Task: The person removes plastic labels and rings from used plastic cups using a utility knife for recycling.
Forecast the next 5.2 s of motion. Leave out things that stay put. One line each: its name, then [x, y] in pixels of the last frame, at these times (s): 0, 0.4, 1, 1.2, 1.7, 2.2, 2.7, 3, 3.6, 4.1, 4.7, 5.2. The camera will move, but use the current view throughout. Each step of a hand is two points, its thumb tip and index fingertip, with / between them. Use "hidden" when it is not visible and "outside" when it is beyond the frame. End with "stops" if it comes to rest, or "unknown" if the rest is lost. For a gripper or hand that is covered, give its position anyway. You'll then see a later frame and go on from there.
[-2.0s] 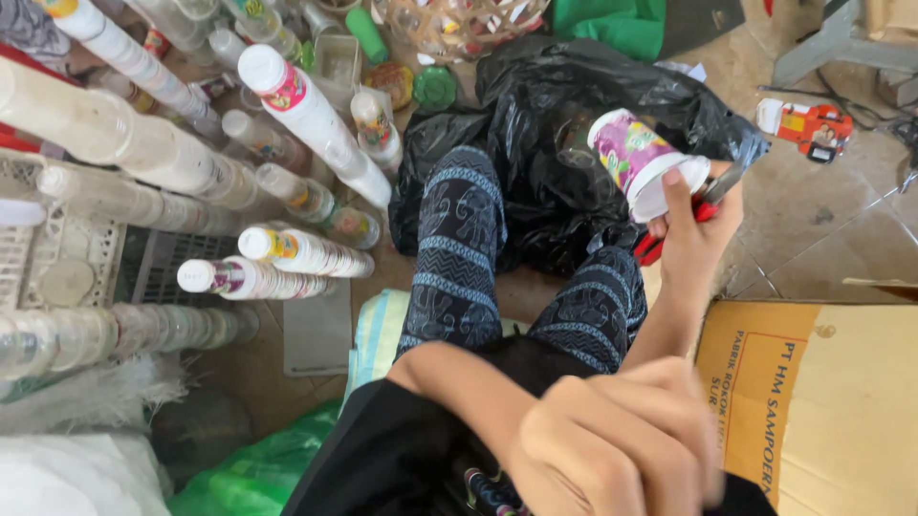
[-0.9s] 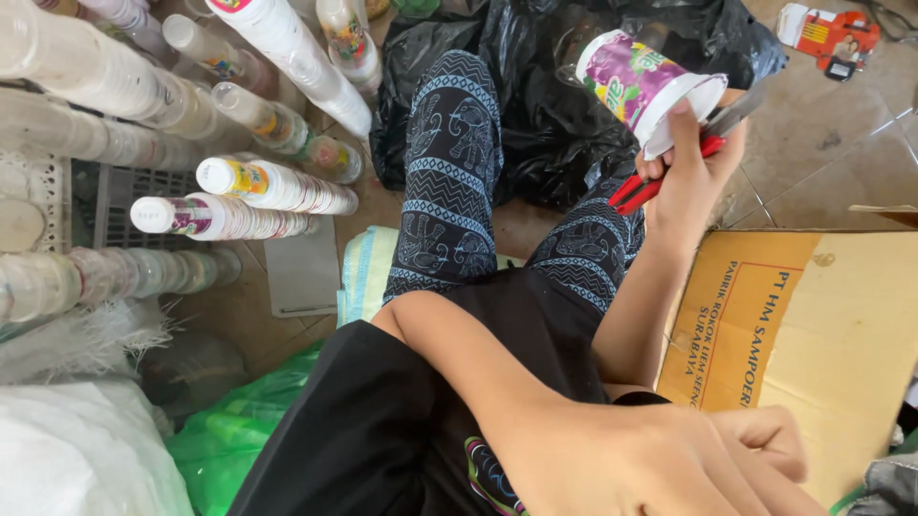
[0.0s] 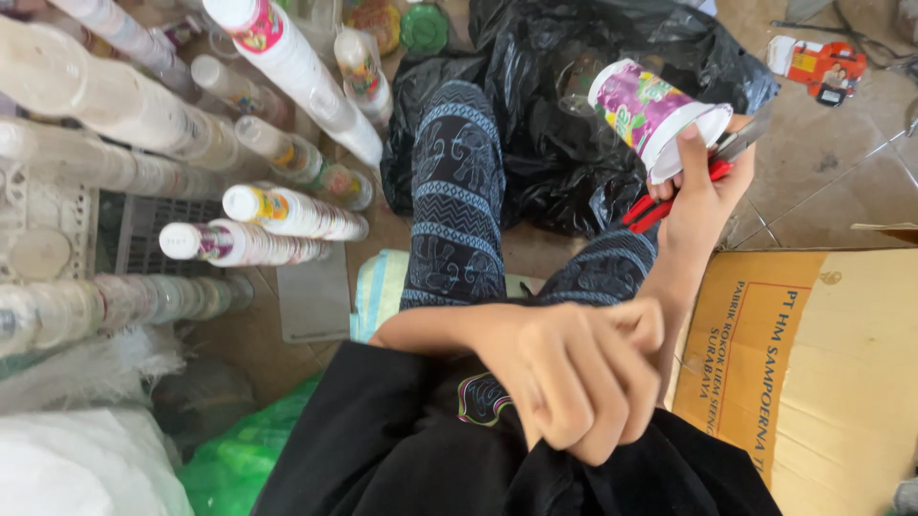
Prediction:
white plastic cup with purple label: [656, 116] [666, 129] [581, 152] [565, 132] outside outside outside [650, 2] [651, 10] [629, 4] [647, 11] [627, 27]
red utility knife: [703, 176] [727, 191] [648, 196] [623, 167] [641, 82] outside [720, 78] [746, 80] [750, 58] [766, 68] [757, 76] [745, 83]
left hand: [544, 498]/[532, 420] [532, 395]/[515, 364] [561, 133]/[613, 134] [562, 109]/[593, 115] outside outside outside outside outside outside outside outside/[647, 15]
right hand: [689, 128]/[706, 127] [709, 143]/[728, 140] [609, 166]/[628, 149] [586, 147]/[607, 122] outside [651, 4]/outside [678, 72]/outside [675, 78]/[729, 23] [669, 71]/[716, 55] [697, 67]/[739, 60] [678, 81]/[720, 69] [659, 89]/[703, 78]

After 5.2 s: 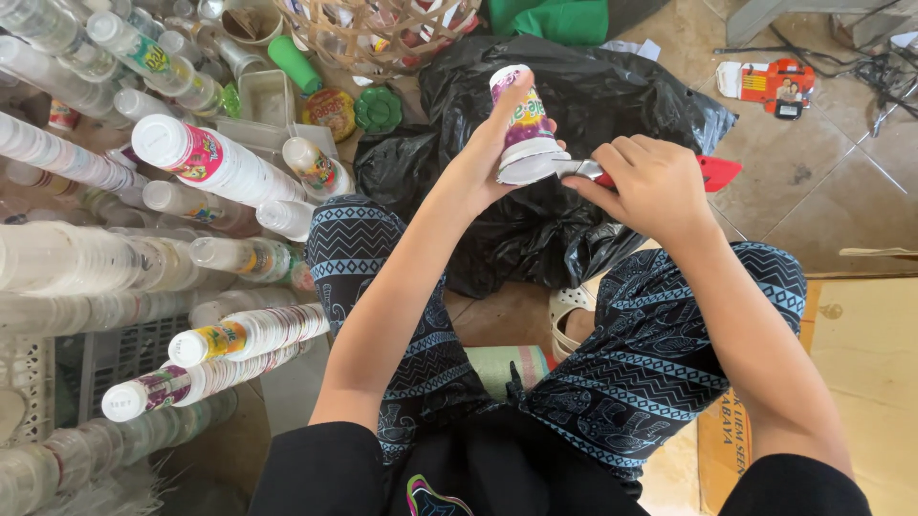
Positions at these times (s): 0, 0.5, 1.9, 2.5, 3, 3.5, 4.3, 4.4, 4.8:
white plastic cup with purple label: [526, 126] [536, 121] [452, 94] [458, 107] [425, 145] [446, 206] [504, 195] [505, 193] [496, 202]
red utility knife: [645, 172] [640, 177] [769, 489] outside outside [532, 286] [579, 241] [578, 238] [561, 240]
left hand: [520, 79]/[546, 109] [545, 107]/[553, 108] [451, 67]/[467, 67] [456, 86]/[472, 85] [408, 125]/[432, 120] [412, 203]/[455, 162] [472, 161]/[510, 145] [476, 162]/[509, 146] [479, 188]/[494, 150]
right hand: [568, 182]/[606, 170] [571, 189]/[598, 170] [549, 451]/[562, 413] unknown

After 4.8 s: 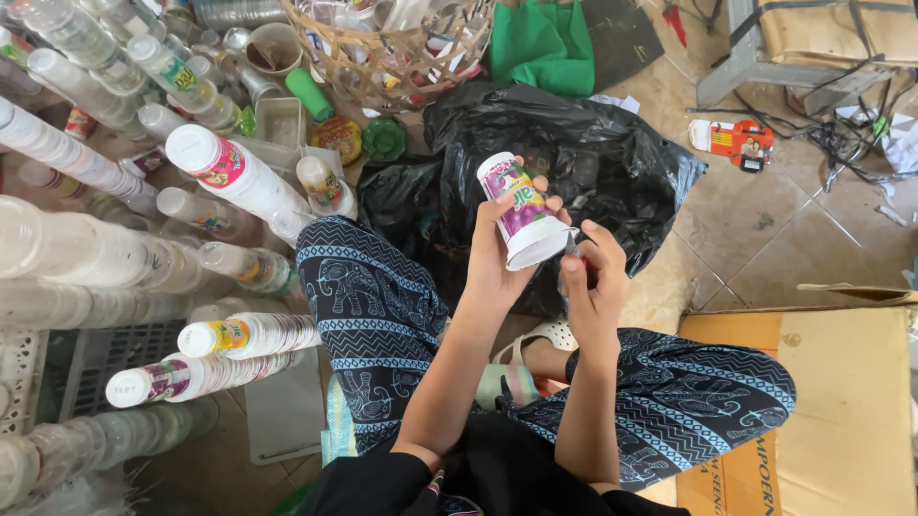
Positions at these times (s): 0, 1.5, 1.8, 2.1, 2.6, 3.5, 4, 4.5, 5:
white plastic cup with purple label: [521, 211] [532, 223] [536, 219] [527, 213] [506, 215] [500, 211] [497, 210] [507, 213] [449, 210]
red utility knife: [577, 254] [589, 259] [588, 264] [635, 248] [561, 268] [536, 274] [557, 270] [559, 264] [573, 203]
left hand: [507, 195]/[521, 163] [540, 208]/[541, 194] [534, 204]/[548, 196] [523, 199]/[539, 191] [503, 199]/[501, 177] [502, 194]/[496, 180] [494, 188]/[499, 184] [503, 190]/[510, 191] [437, 181]/[444, 184]
right hand: [569, 257]/[587, 226] [585, 250]/[595, 225] [590, 253]/[624, 223] [626, 243]/[650, 224] [543, 259]/[577, 254] [516, 264]/[545, 258] [559, 256]/[574, 264] [541, 256]/[567, 265] [562, 189]/[566, 206]

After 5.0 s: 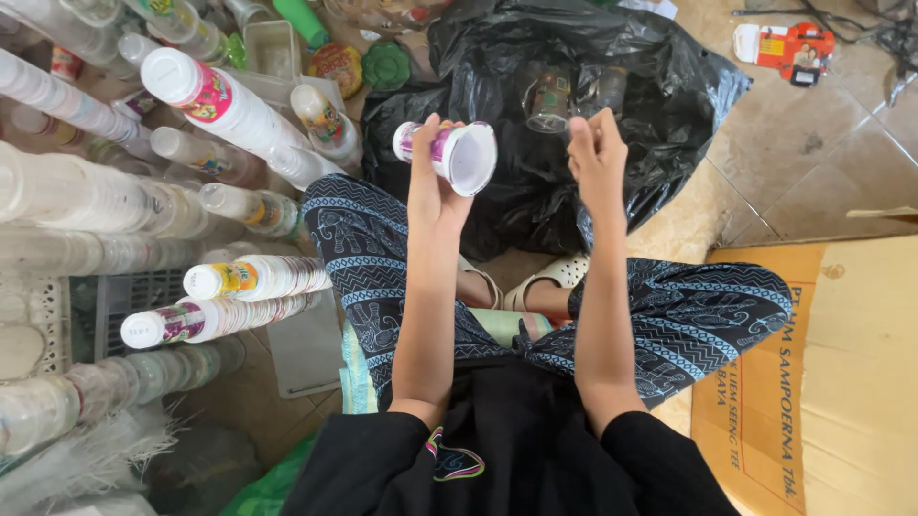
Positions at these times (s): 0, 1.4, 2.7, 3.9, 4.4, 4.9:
white plastic cup with purple label: [448, 153] [413, 145] [444, 121] [434, 155] [451, 159] [452, 159]
red utility knife: [585, 138] [497, 189] [537, 197] [549, 196] [579, 193] [559, 213]
left hand: [433, 120]/[441, 124] [383, 123]/[407, 113] [417, 134]/[438, 96] [402, 136]/[427, 123] [423, 135]/[456, 127] [430, 141]/[459, 130]
right hand: [572, 122]/[577, 142] [493, 176]/[496, 204] [543, 189]/[524, 198] [524, 203]/[538, 186] [558, 195]/[566, 182] [547, 211]/[553, 197]

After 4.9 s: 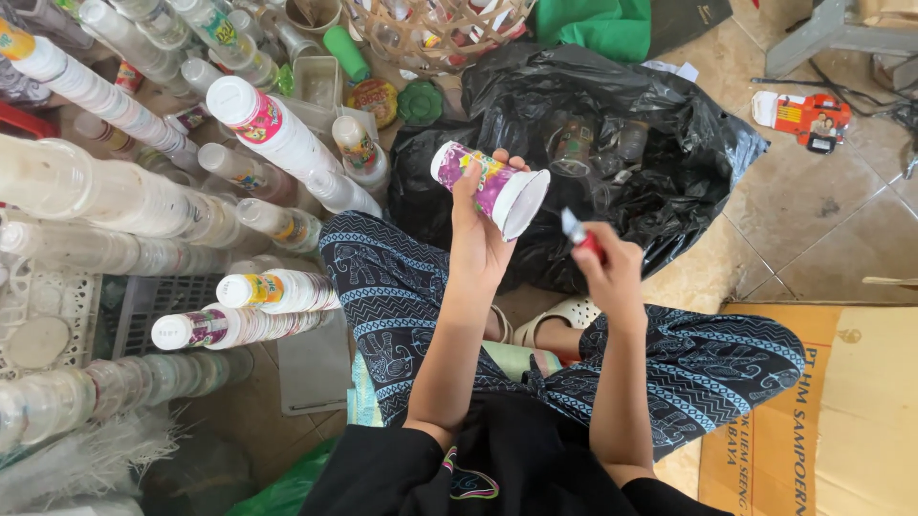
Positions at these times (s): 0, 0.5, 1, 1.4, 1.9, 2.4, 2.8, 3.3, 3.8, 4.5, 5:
white plastic cup with purple label: [491, 185] [485, 195] [423, 184] [410, 191] [428, 190] [461, 191] [480, 187] [492, 197] [456, 216] [411, 167] [472, 206]
red utility knife: [585, 245] [628, 245] [584, 196] [550, 214] [558, 230] [567, 231] [569, 248] [565, 253] [562, 247] [582, 280] [634, 280]
left hand: [471, 166]/[499, 159] [473, 180]/[478, 159] [406, 170]/[411, 149] [389, 177]/[396, 158] [400, 181]/[414, 147] [426, 178]/[444, 133] [449, 177]/[463, 124] [477, 180]/[471, 135] [446, 204]/[423, 153] [409, 147]/[407, 116] [469, 183]/[471, 165]
right hand: [574, 243]/[580, 230] [607, 230]/[595, 230] [560, 202]/[606, 195] [528, 220]/[555, 208] [529, 248]/[557, 222] [538, 239]/[562, 206] [544, 257]/[560, 222] [536, 264]/[559, 233] [546, 262]/[551, 229] [578, 282]/[561, 272] [630, 288]/[615, 281]

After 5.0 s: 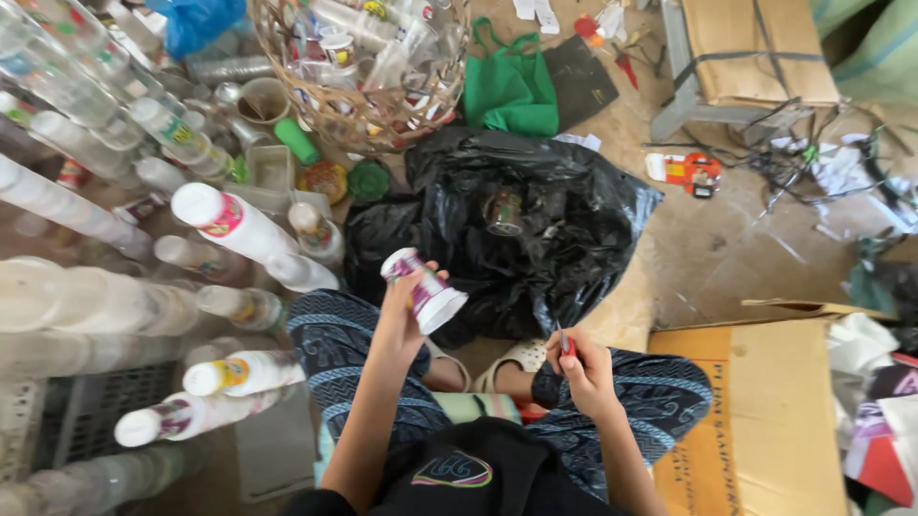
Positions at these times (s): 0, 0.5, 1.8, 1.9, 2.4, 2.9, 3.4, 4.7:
white plastic cup with purple label: [423, 291] [405, 332] [417, 265] [417, 268] [431, 337] [428, 339] [421, 345] [421, 294]
red utility knife: [565, 344] [582, 310] [509, 314] [518, 304] [522, 329] [515, 350] [503, 360] [485, 337]
left hand: [418, 273]/[418, 256] [388, 315]/[396, 295] [405, 251]/[398, 216] [408, 257]/[391, 214] [443, 319]/[393, 301] [447, 323]/[402, 308] [433, 327]/[390, 312] [427, 271]/[398, 260]
right hand: [562, 352]/[551, 345] [576, 320]/[565, 319] [494, 328]/[497, 304] [495, 319]/[499, 295] [510, 346]/[506, 306] [516, 367]/[504, 337] [511, 370]/[483, 330] [502, 318]/[472, 299]

